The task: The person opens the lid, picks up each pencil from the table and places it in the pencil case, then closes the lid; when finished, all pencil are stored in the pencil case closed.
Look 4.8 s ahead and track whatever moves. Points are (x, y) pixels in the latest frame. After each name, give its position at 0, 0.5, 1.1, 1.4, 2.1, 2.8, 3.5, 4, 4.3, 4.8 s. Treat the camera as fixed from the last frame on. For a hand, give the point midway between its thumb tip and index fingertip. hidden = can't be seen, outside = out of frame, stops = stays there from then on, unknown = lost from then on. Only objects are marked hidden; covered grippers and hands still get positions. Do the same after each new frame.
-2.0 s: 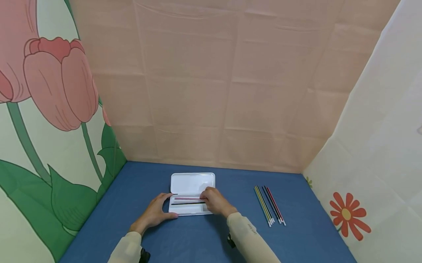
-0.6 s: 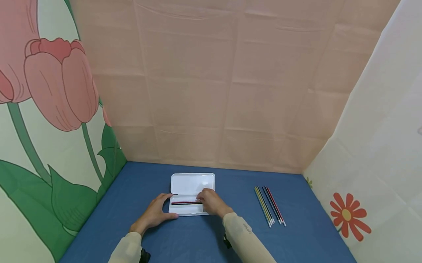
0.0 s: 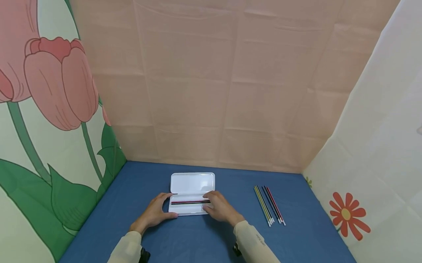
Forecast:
light blue pencil: (262, 207) (262, 207) (262, 207) (262, 207) (262, 207) (262, 209) (252, 211) (249, 209) (244, 206) (228, 203)
right hand: (201, 202) (210, 203) (233, 205) (245, 206) (256, 208) (257, 213) (254, 216) (252, 217) (248, 214) (233, 208)

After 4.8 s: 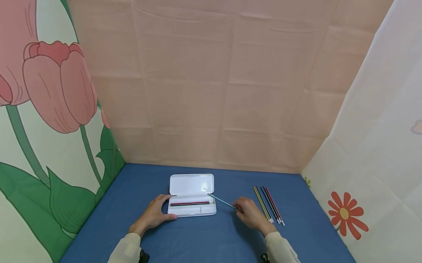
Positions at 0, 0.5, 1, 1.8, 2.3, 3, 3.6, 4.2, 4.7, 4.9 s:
light blue pencil: (226, 203) (212, 199) (201, 197) (191, 198) stops
right hand: (232, 209) (218, 203) (209, 199) (201, 200) (197, 200) (198, 200) (199, 199) (213, 200) (237, 206) (246, 207)

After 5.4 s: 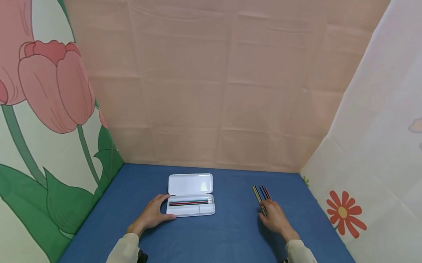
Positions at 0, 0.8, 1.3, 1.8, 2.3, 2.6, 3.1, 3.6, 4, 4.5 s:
yellow pencil: (260, 204) (261, 205) (261, 205) (260, 204) (258, 205) (256, 205) (250, 207) (246, 206) (238, 203) (223, 199)
right hand: (256, 209) (258, 211) (258, 211) (258, 211) (257, 211) (255, 212) (254, 213) (251, 213) (243, 210) (229, 205)

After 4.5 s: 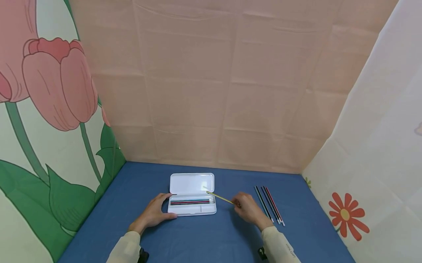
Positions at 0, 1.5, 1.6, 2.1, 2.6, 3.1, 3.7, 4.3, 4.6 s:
yellow pencil: (225, 199) (194, 197) (193, 197) stops
right hand: (230, 205) (201, 199) (200, 199) (197, 198) (195, 198) (195, 197) (199, 197) (212, 201) (220, 202)

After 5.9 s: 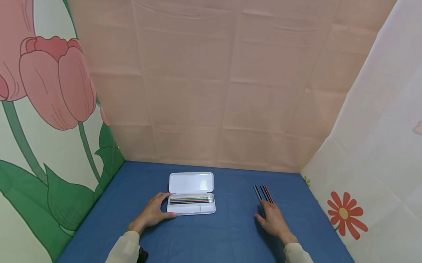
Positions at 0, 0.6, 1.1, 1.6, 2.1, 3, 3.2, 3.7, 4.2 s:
teal pencil: (258, 198) (261, 204) (254, 205) (252, 207) (250, 204) (225, 199) (218, 198) (203, 196) (194, 197)
right hand: (255, 207) (257, 207) (256, 212) (256, 213) (255, 213) (232, 204) (225, 203) (212, 198) (203, 198)

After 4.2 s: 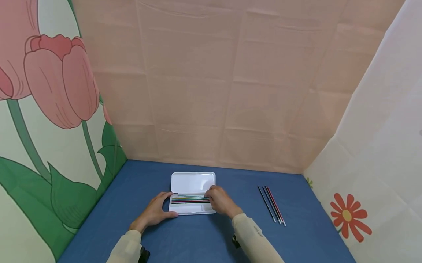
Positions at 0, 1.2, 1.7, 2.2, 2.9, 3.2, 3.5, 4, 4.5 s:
right hand: (205, 198) (199, 201) (200, 201) (207, 201) (230, 205) (245, 206) (255, 208) (262, 208) (265, 211)

